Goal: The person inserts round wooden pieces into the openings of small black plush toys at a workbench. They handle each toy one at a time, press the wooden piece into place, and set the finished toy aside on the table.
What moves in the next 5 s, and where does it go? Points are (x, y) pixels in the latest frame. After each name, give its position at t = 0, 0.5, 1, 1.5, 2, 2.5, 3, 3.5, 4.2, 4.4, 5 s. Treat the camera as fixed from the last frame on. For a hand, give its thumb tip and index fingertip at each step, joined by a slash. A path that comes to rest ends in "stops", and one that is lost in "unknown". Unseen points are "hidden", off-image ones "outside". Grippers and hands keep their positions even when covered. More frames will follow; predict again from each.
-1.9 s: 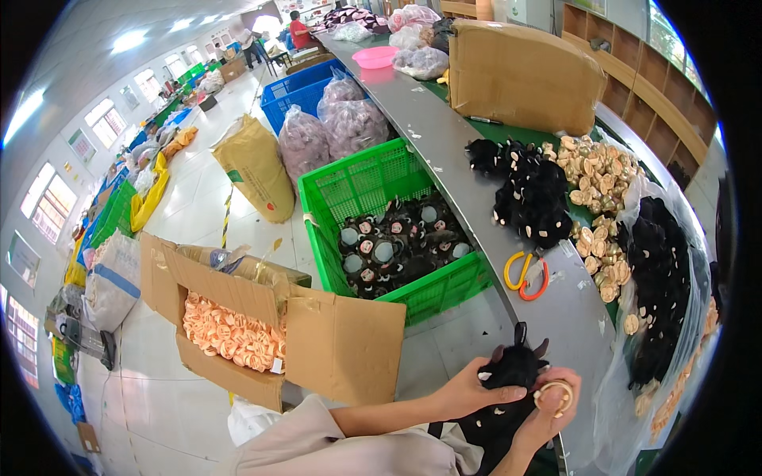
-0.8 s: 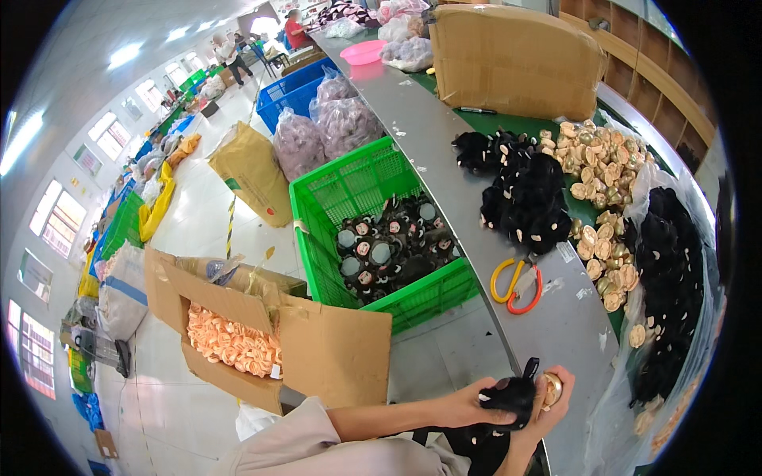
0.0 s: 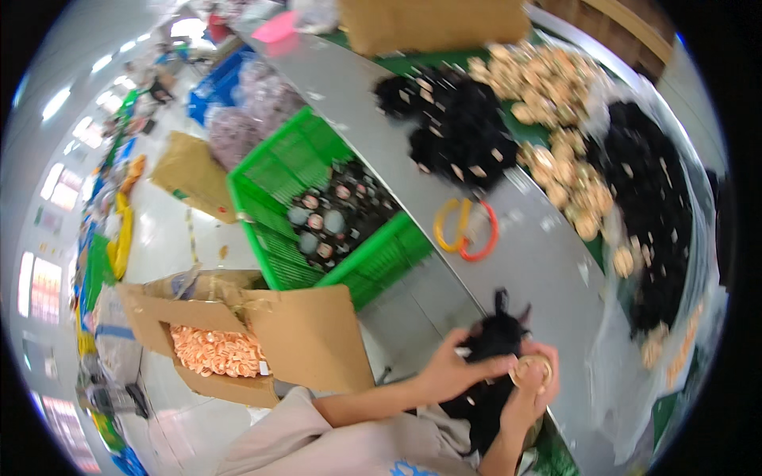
black plush toy: (497, 338) (486, 351) (499, 357) (477, 339) (478, 339) (502, 361) (512, 363) (502, 353) (486, 341) (480, 346) (499, 359)
round gold-domed piece: (531, 372) (534, 377) (541, 384) (516, 368) (500, 366) (527, 377) (541, 365) (532, 344) (511, 359) (510, 365) (521, 374)
left hand: (508, 365)/(481, 341) (491, 367)/(497, 346) (500, 374)/(487, 358) (485, 361)/(478, 341) (486, 361)/(490, 346) (507, 367)/(506, 363) (509, 365)/(517, 368) (496, 372)/(503, 368) (490, 358)/(501, 343) (482, 365)/(486, 352) (497, 379)/(498, 362)
right hand: (539, 363)/(526, 350) (545, 374)/(525, 356) (553, 384)/(536, 362) (518, 362)/(516, 344) (487, 384)/(517, 333) (509, 383)/(537, 351) (533, 374)/(537, 347) (523, 349)/(525, 329) (505, 364)/(527, 335) (494, 363)/(524, 337) (516, 369)/(534, 347)

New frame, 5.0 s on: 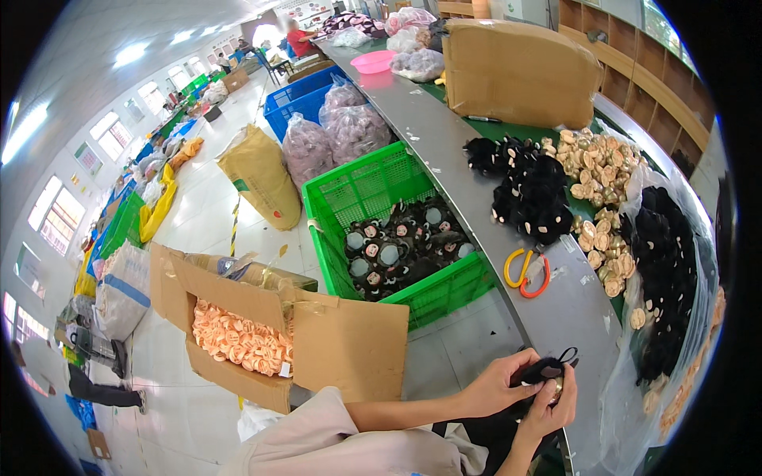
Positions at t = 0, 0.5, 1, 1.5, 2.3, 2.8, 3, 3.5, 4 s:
black plush toy: (541, 372) (547, 390) (551, 386) (548, 399) (539, 420) (527, 408) (524, 405) (528, 403) (525, 395)
round gold-domed piece: (555, 388) (550, 413) (554, 406) (547, 417) hidden hidden hidden hidden hidden
left hand: (539, 387)/(540, 374) (545, 405)/(554, 386) (542, 393)/(554, 380) (540, 397)/(553, 390) (541, 407)/(553, 402) (549, 401)/(539, 397) (548, 395)/(531, 393) (555, 396)/(538, 390) (550, 379)/(538, 377)
right hand: (553, 382)/(567, 367) (563, 421)/(549, 389) (550, 415)/(555, 384) (534, 426)/(551, 402) (517, 433)/(554, 422) (505, 428)/(547, 399) (508, 421)/(542, 398) (511, 419)/(526, 413) (512, 411)/(530, 404)

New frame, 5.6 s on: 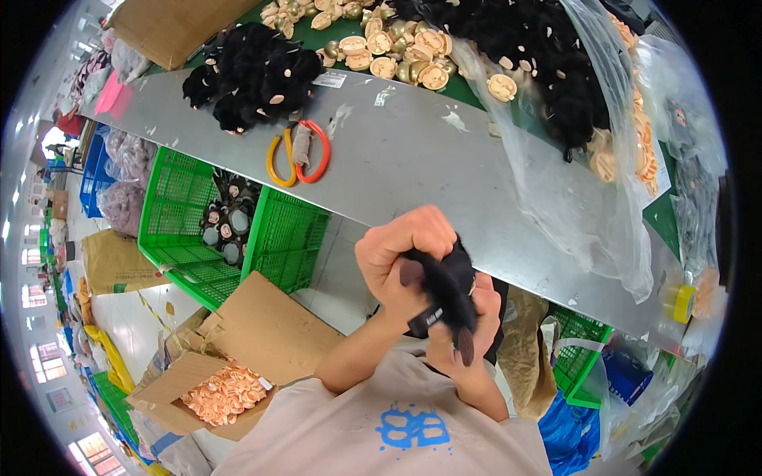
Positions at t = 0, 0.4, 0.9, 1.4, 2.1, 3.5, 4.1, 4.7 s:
black plush toy: (448, 286) (475, 244) (467, 282) (422, 327) (401, 337) (433, 302) (425, 304) (426, 310)
left hand: (428, 262)/(433, 261) (448, 211)/(453, 225) (468, 308)/(477, 250) (415, 341)/(426, 296) (396, 347)/(400, 313) (416, 313)/(430, 273) (432, 301)/(416, 264) (425, 312)/(419, 279)
right hand: (422, 322)/(454, 297) (460, 259)/(477, 256) (472, 283)/(479, 281) (434, 345)/(438, 318) (418, 353)/(420, 321) (425, 327)/(429, 270) (419, 309)/(436, 272) (421, 310)/(428, 297)

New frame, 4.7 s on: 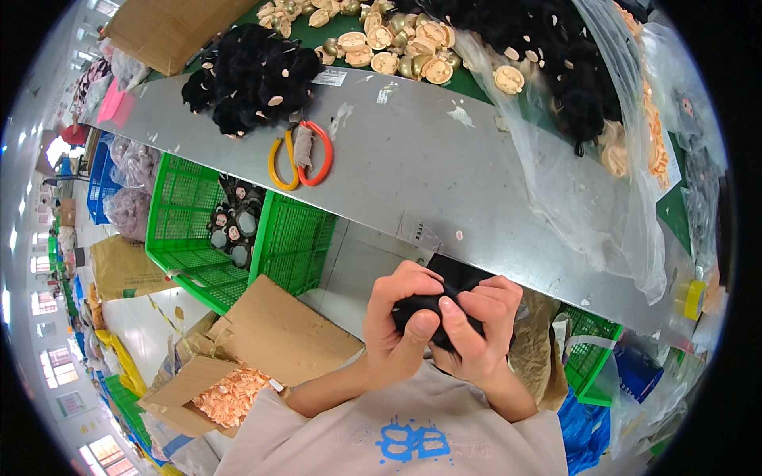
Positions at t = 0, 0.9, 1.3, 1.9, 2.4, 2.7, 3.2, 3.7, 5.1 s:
black plush toy: (433, 317) (418, 323) (418, 308) (417, 323) (419, 317) (417, 312) (424, 315) (415, 295) (431, 236)
left hand: (432, 320)/(426, 284) (388, 306)/(395, 269) (393, 288)/(410, 258) (408, 299)/(403, 269) (401, 271)/(412, 264) (415, 286)/(419, 264) (413, 299)/(431, 281) (352, 266)/(410, 267) (411, 259)/(400, 222)
right hand: (430, 315)/(436, 303) (418, 322)/(438, 326) (423, 314)/(442, 305) (416, 318)/(429, 319) (413, 322)/(439, 324) (417, 314)/(446, 315) (441, 295)/(457, 304) (412, 308)/(429, 262) (629, 190)/(636, 173)

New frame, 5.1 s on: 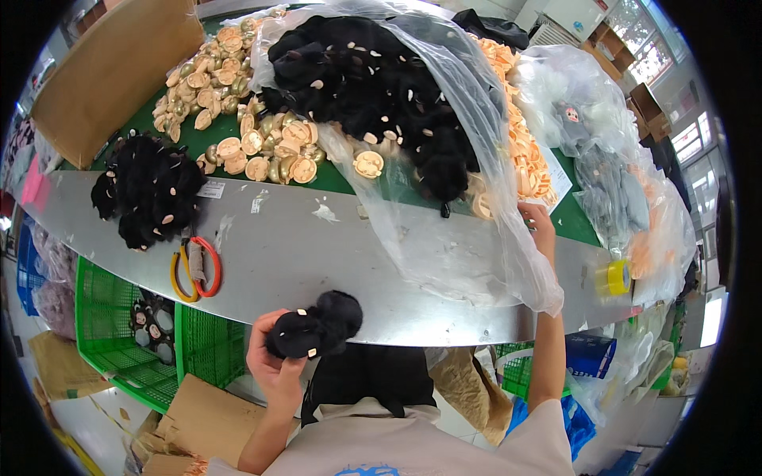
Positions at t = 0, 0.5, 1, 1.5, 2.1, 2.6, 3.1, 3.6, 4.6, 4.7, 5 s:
black plush toy: (314, 327) (333, 331) (342, 361) (340, 380) (323, 347) (335, 345) (334, 319) (335, 303) (354, 312) (353, 311) (339, 317)
round beige slotted piece: hidden (534, 213) (369, 353) (361, 380) (338, 366) (354, 360) (343, 327) (349, 313) hidden hidden hidden
left hand: (302, 349)/(287, 320) (326, 354)/(310, 329) (362, 370)/(354, 340) (361, 379)/(345, 354) (324, 349)/(315, 327) (321, 354)/(322, 352) (335, 321)/(327, 319) (348, 331)/(342, 335) (338, 325)/(327, 329) (351, 325)/(341, 328) (345, 333)/(335, 337)
right hand: (512, 223)/(517, 206) (537, 208)/(543, 205) (367, 357)/(374, 333) (360, 341)/(361, 356) (328, 352)/(352, 346) (331, 359)/(369, 362) (355, 311)/(343, 302) (351, 297)/(342, 302) (347, 312)/(335, 298) (362, 315)/(349, 300) (346, 311)/(335, 305)

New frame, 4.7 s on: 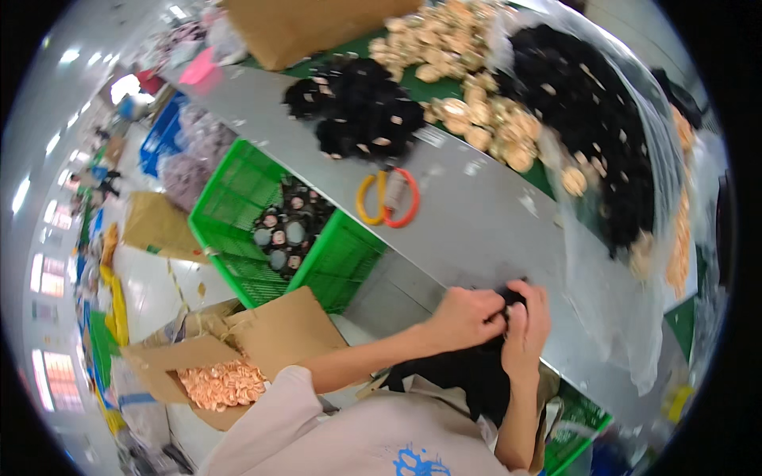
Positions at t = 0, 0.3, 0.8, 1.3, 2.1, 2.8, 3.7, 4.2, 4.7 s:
black plush toy: (510, 301) (496, 300) (456, 296) (447, 309) (476, 305) (505, 285) (361, 112) (339, 103) (343, 104)
left hand: (498, 314)/(488, 313) (490, 318)/(479, 318) (450, 319)/(439, 319) (443, 330)/(428, 332) (464, 330)/(455, 330) (497, 308)/(488, 309) (370, 134)/(353, 92) (352, 102)/(336, 104) (316, 74)/(309, 77)
right hand: (519, 307)/(514, 288) (509, 297)/(501, 288) (462, 283)/(456, 283) (462, 292)/(452, 292) (506, 290)/(499, 283) (531, 261)/(527, 256) (572, 335)/(569, 331) (566, 332)/(565, 327) (565, 330)/(564, 327)

